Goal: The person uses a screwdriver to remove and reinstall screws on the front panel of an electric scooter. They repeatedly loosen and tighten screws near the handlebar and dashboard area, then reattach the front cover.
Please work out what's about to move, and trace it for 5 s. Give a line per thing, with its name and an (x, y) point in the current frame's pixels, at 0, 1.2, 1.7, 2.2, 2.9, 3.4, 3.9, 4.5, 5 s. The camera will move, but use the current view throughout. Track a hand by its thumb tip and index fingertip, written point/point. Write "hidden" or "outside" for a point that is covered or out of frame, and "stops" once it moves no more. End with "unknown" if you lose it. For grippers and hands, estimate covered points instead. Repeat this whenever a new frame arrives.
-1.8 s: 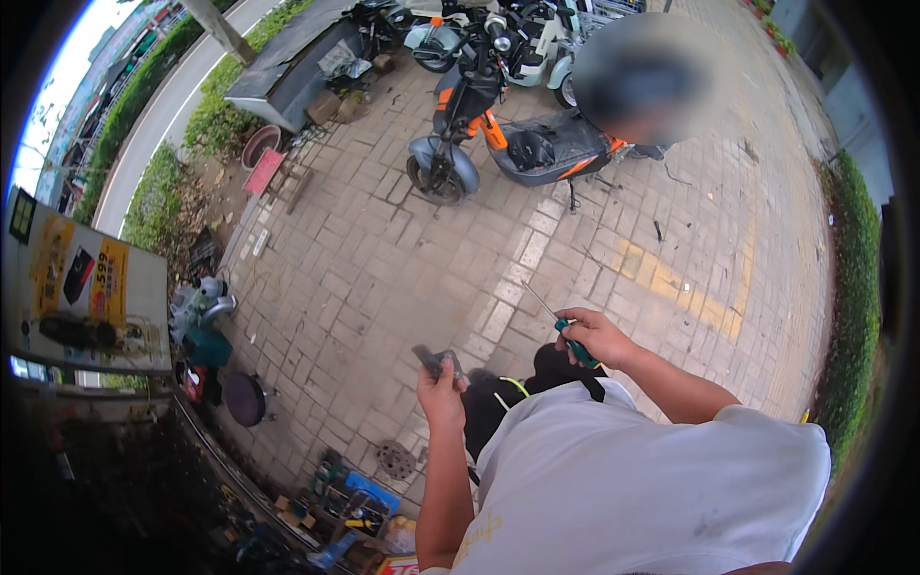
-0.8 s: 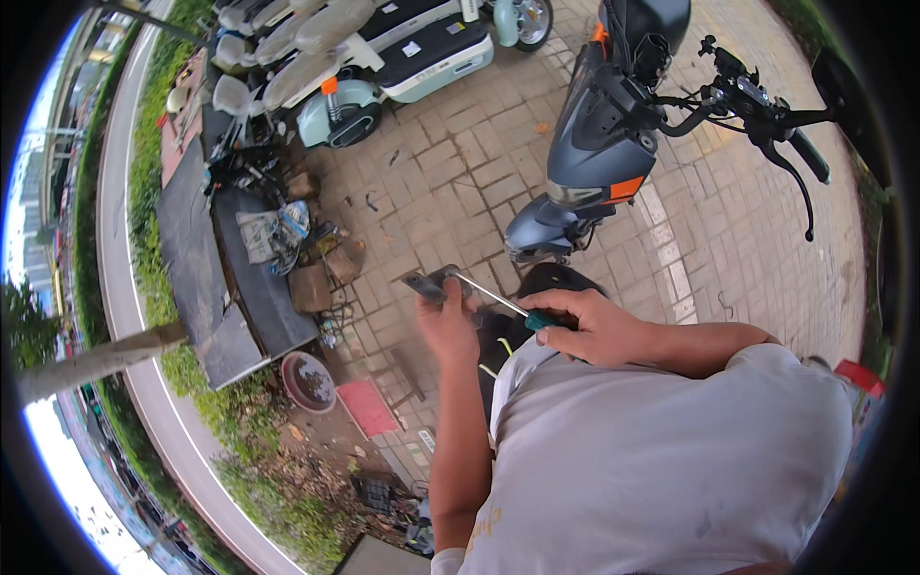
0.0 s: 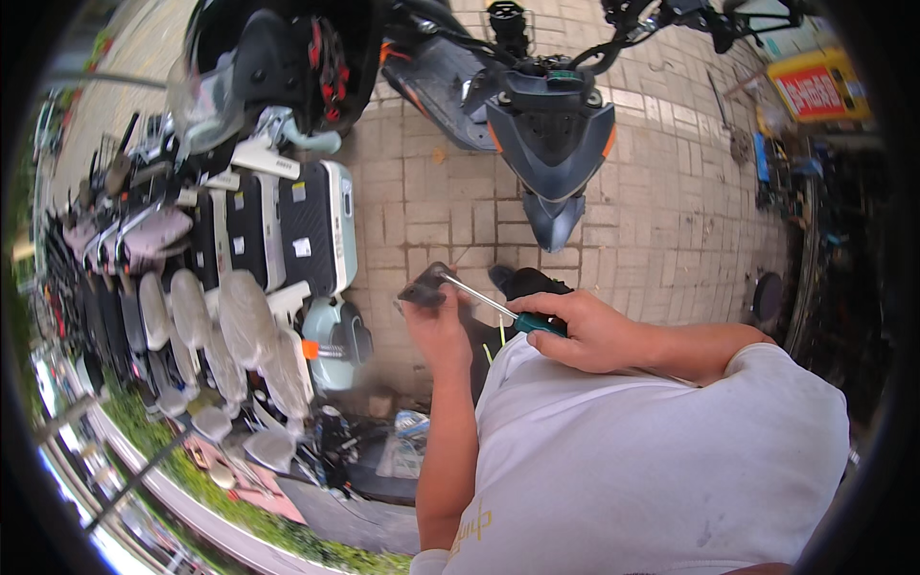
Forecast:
green-handled screwdriver: (517, 318) (498, 192) (482, 177) (481, 170) (468, 164) (468, 165) (494, 170) (491, 169) (486, 163)
dark metal bracket: (425, 287) (511, 139) (506, 134) (510, 128) (515, 124) (523, 122) (536, 124) stops
left hand: (450, 285)/(431, 275) (520, 152)/(519, 136) (517, 150)/(516, 150) (523, 144)/(513, 150) (491, 125)/(499, 121) (509, 76)/(511, 106) (513, 78)/(522, 109) (516, 123)/(524, 144) (516, 125)/(517, 139)
right hand: (537, 336)/(513, 309) (492, 201)/(502, 190) (472, 183)/(483, 177) (474, 176)/(490, 169) (458, 168)/(480, 160) (462, 168)/(471, 158) (489, 176)/(496, 162) (501, 174)/(494, 162) (478, 183)/(474, 169)

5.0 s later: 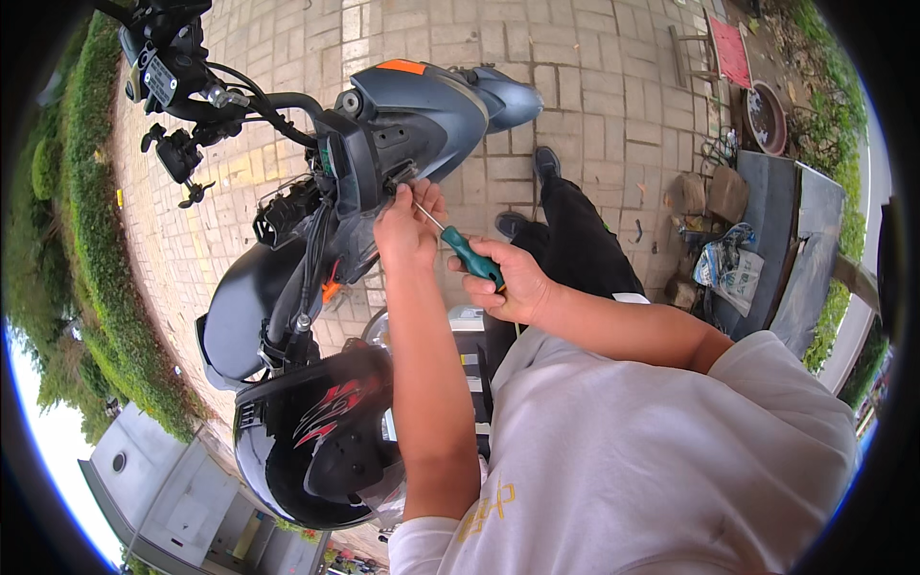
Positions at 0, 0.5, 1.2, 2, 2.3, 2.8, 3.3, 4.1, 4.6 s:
left hand: (399, 187)/(415, 184) (406, 186)/(415, 184) (363, 205)/(327, 188) (356, 201)/(325, 185) (363, 197)/(339, 199) (403, 180)/(422, 181) (398, 178)/(421, 179) (396, 178)/(417, 179) (382, 183)/(406, 173)
right hand: (471, 246)/(454, 243) (457, 267)/(460, 236) (456, 269)/(447, 241) (464, 241)/(454, 217) (474, 233)/(458, 233) (456, 248)/(454, 232) (478, 232)/(454, 243) (480, 228)/(464, 244) (464, 248)/(465, 226)

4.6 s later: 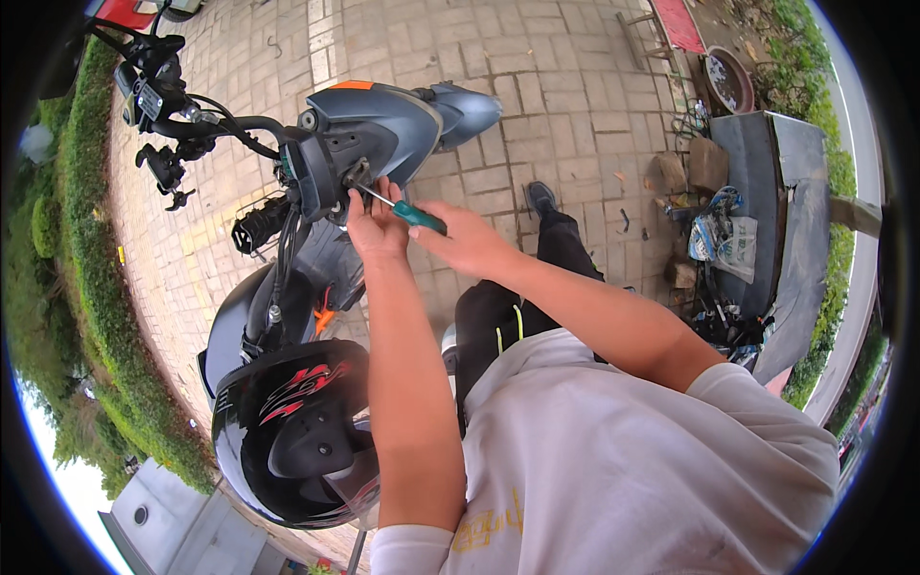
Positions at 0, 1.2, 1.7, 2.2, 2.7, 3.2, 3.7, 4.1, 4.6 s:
green-handled screwdriver: (398, 207) (414, 213) (405, 235) (410, 225) (410, 231) (418, 210) (415, 204) (414, 199) (417, 196)
left hand: (348, 192)/(370, 182) (349, 196)/(352, 200) (350, 203)/(346, 212) (349, 211)/(349, 215) (350, 212)/(346, 215) (368, 201)/(383, 198) (379, 183)/(395, 179) (383, 177)/(398, 176) (388, 179)/(399, 179)
right hand: (419, 230)/(421, 214) (433, 245)/(437, 217) (419, 272)/(424, 238) (426, 265)/(430, 229) (425, 267)/(426, 229) (448, 219)/(429, 222) (453, 214)/(439, 216) (449, 211)/(449, 210) (460, 208)/(446, 215)

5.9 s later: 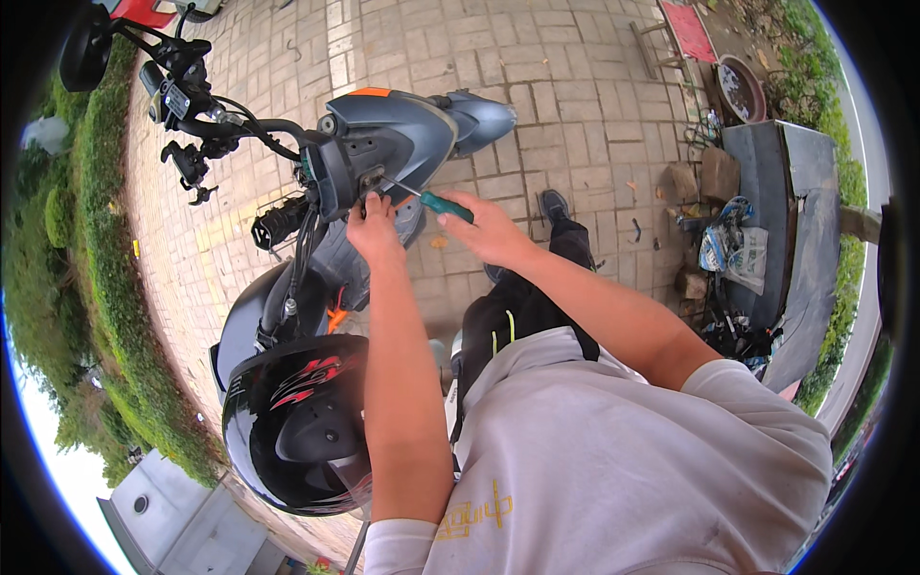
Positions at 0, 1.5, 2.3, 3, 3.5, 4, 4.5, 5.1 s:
green-handled screwdriver: (424, 198) (427, 204) (426, 201) (426, 204) (426, 204) (424, 204) (423, 208) (425, 220)
left hand: (371, 192)/(368, 194) (370, 194)/(366, 196) (370, 195)/(368, 196) (368, 195)/(367, 197) (368, 196)/(365, 197) (368, 197)/(368, 198) (369, 199)/(368, 199) (389, 199)/(404, 194)
right hand: (442, 216)/(442, 193) (446, 232)/(441, 202) (442, 215)/(435, 213) (442, 214)/(438, 216) (436, 222)/(437, 193) (432, 221)/(426, 192) (441, 237)/(427, 205) (437, 237)/(425, 205)

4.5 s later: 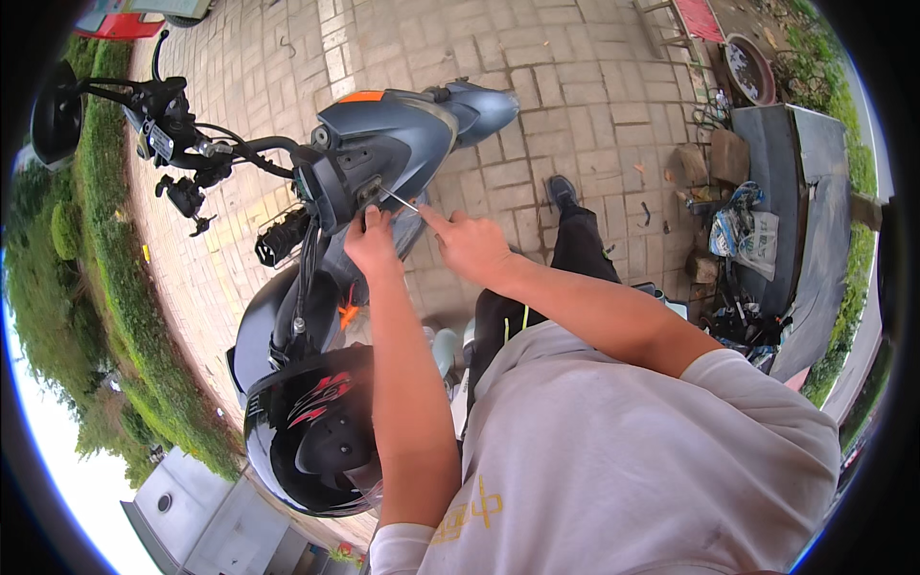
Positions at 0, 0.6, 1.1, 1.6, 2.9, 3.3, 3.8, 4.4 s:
left hand: (370, 206)/(369, 205) (390, 206)/(405, 199) (381, 203)/(391, 192) (390, 201)/(404, 197) stops
right hand: (444, 243)/(428, 211) (439, 246)/(425, 213) (430, 245)/(417, 219) (430, 228)/(427, 215) (452, 215)/(431, 233) (444, 221)/(438, 228) (433, 236)/(436, 238) (440, 249)/(433, 230)

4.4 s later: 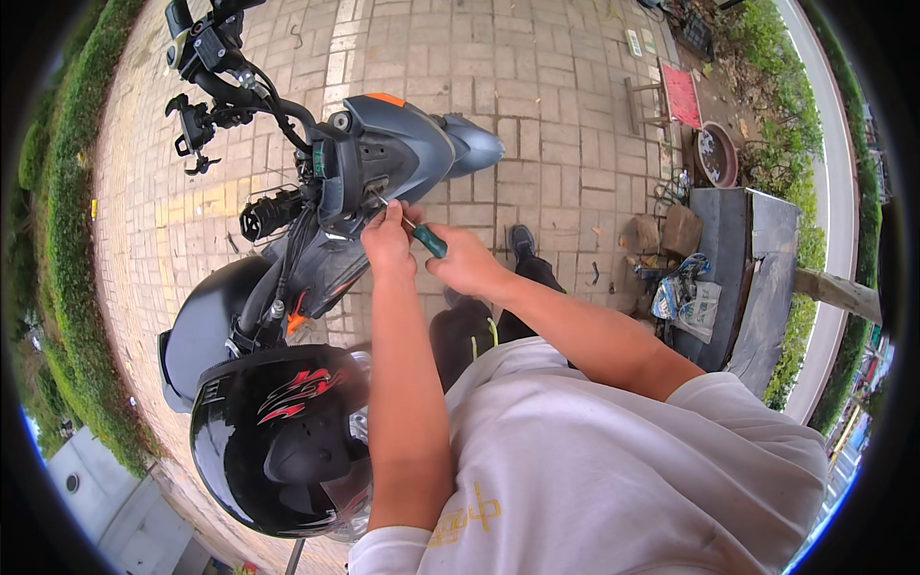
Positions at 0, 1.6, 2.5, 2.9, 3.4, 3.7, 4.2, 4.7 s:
green-handled screwdriver: (417, 230) hidden (416, 57) (545, 123) (550, 118) (541, 123) (539, 121) (541, 139)

